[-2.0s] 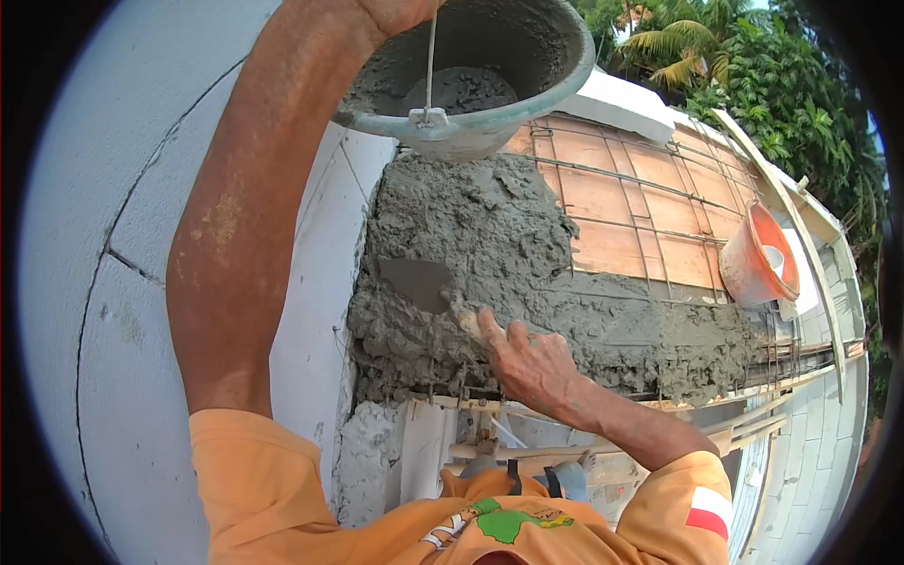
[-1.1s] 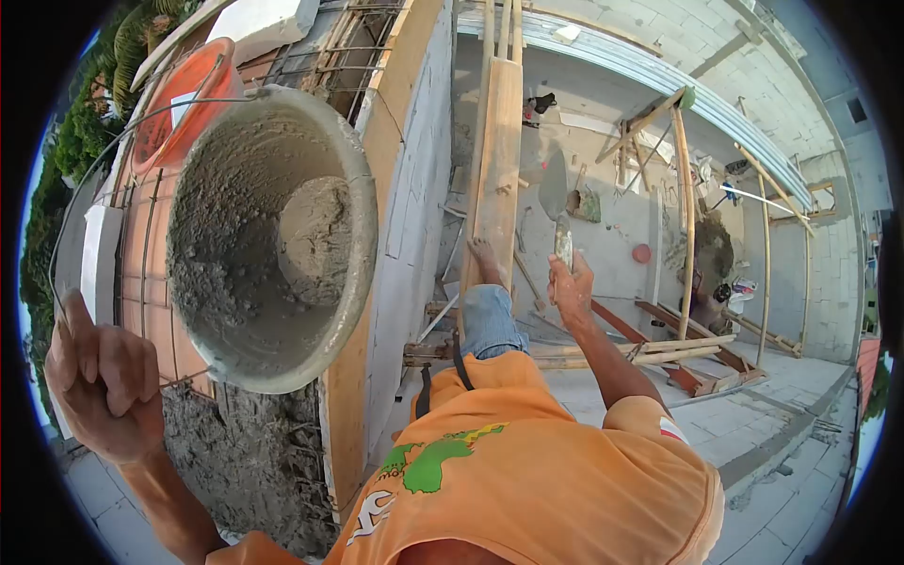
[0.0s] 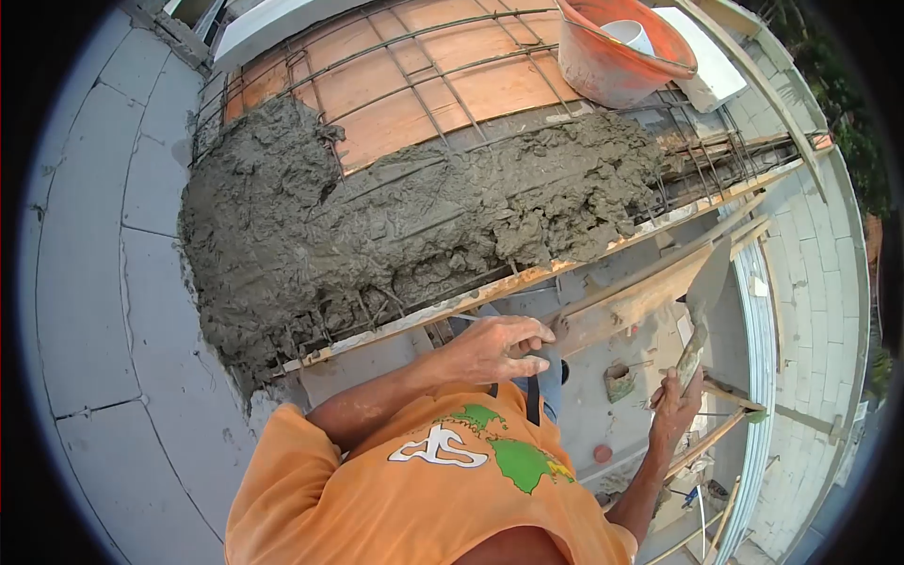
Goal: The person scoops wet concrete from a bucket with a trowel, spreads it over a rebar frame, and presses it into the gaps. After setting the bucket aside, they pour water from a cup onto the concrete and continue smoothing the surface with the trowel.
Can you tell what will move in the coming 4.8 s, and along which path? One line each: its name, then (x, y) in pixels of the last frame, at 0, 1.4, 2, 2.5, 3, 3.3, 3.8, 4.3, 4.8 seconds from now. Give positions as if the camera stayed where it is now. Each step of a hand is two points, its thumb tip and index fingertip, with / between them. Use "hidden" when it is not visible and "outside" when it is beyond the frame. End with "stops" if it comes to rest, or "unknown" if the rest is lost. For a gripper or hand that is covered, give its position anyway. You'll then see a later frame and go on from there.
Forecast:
metal trowel with wooden handle: (702, 304) (365, 285) (373, 274) (319, 318) (258, 345) (278, 344) (254, 333) (229, 366) (175, 348)
left hand: (542, 367)/(544, 338) (345, 344)/(378, 344) (351, 345)/(374, 365) (342, 349)/(371, 355) (345, 349)/(369, 355) (341, 347)/(366, 354) (341, 349)/(367, 356) (339, 351)/(367, 354) (346, 347)/(371, 348)
right hand: (674, 366)/(687, 350) (447, 343)/(408, 309) (449, 337)/(410, 306) (391, 333)/(329, 314) (279, 350)/(252, 325) (302, 344)/(276, 322) (293, 345)/(253, 328) (253, 380)/(234, 358) (192, 341)/(170, 332)

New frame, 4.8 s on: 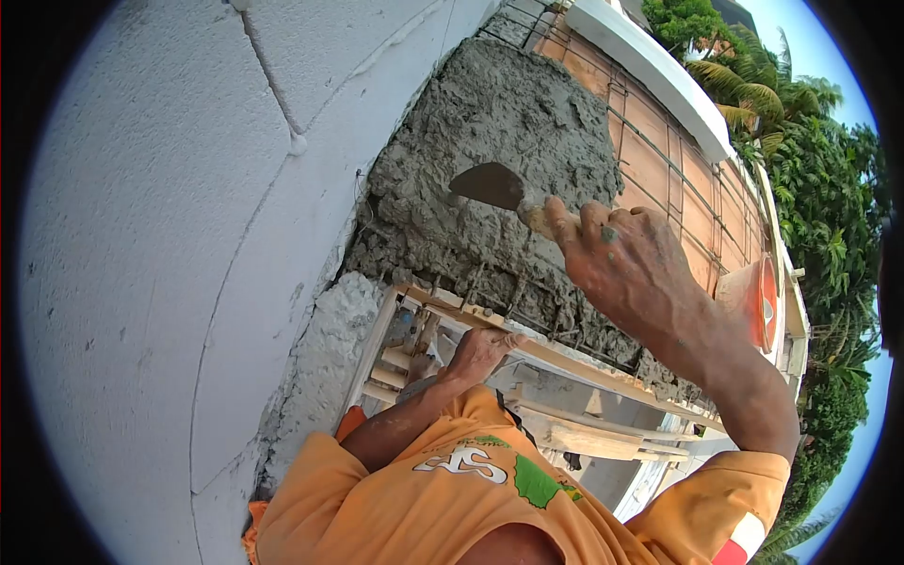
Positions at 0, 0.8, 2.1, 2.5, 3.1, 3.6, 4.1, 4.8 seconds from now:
metal trowel with wooden handle: (506, 195) (539, 250) (498, 242) (472, 273) (481, 216) (470, 240) (482, 169) (585, 206)
right hand: (599, 250)/(579, 204) (634, 329)/(607, 279) (597, 328)/(564, 280) (575, 337)/(547, 290) (583, 297)/(552, 244) (569, 303)/(536, 249) (568, 248)/(541, 194) (623, 309)/(630, 256)

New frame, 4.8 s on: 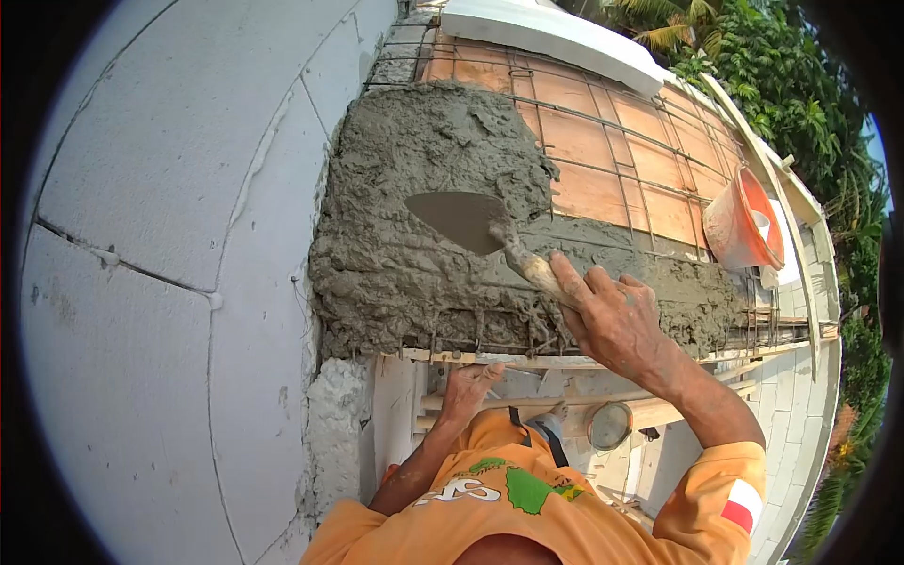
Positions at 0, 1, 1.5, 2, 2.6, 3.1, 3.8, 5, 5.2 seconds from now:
metal trowel with wooden handle: (483, 232) (437, 95) (369, 109) (396, 105) (363, 151) (367, 274) (373, 274) (378, 300) (360, 314)
left hand: (498, 363)/(497, 368) (499, 359)/(487, 384) (497, 360)/(487, 387) (497, 361)/(497, 380) (497, 359)/(493, 381) (496, 358)/(485, 388) (497, 359)/(490, 383) (500, 360)/(501, 371) (499, 359)/(501, 371)
right hand: (569, 314)/(548, 262) (455, 106)/(463, 117) (408, 118)/(416, 121) (434, 113)/(440, 103) (403, 154)/(413, 154) (434, 311)/(432, 275) (464, 318)/(429, 276) (491, 306)/(417, 288) (453, 311)/(395, 298)

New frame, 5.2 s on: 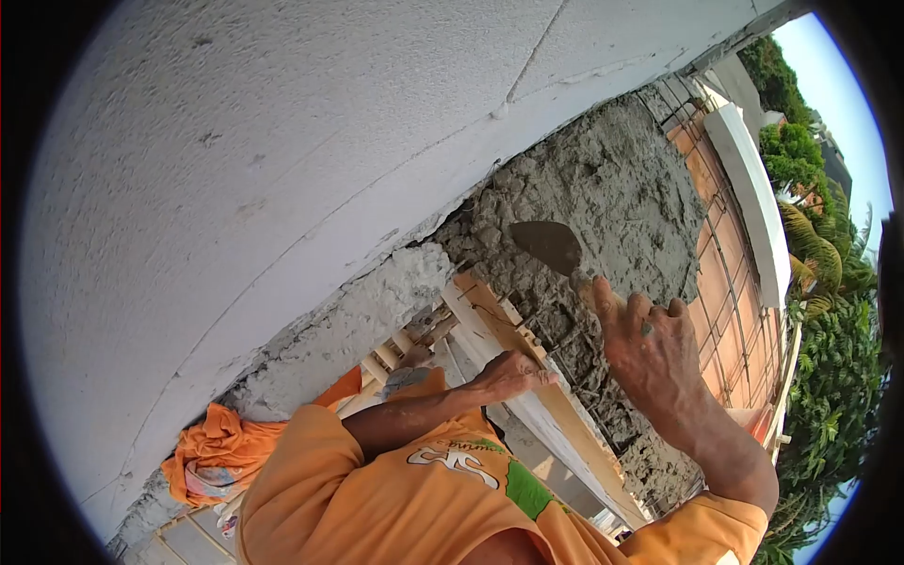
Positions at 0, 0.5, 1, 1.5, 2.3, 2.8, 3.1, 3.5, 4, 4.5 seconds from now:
metal trowel with wooden handle: (559, 256) (579, 241) (604, 197) (567, 228) (633, 298) (618, 344) (692, 361) (661, 392) (661, 406) (647, 425)
left hand: (555, 374)/(535, 381) (557, 375)/(517, 382) (558, 373)/(518, 383) (556, 373)/(520, 382) (561, 375)/(537, 385) (558, 377)/(537, 379) unknown
right hand: (629, 327)/(607, 279) (656, 288)/(628, 245) (677, 244)/(655, 200) (659, 282)/(626, 239) (666, 389)/(667, 342) (646, 406)/(649, 368) (696, 430)/(712, 395) (634, 463)/(663, 438) (627, 481)/(657, 457) (614, 490)/(645, 468)

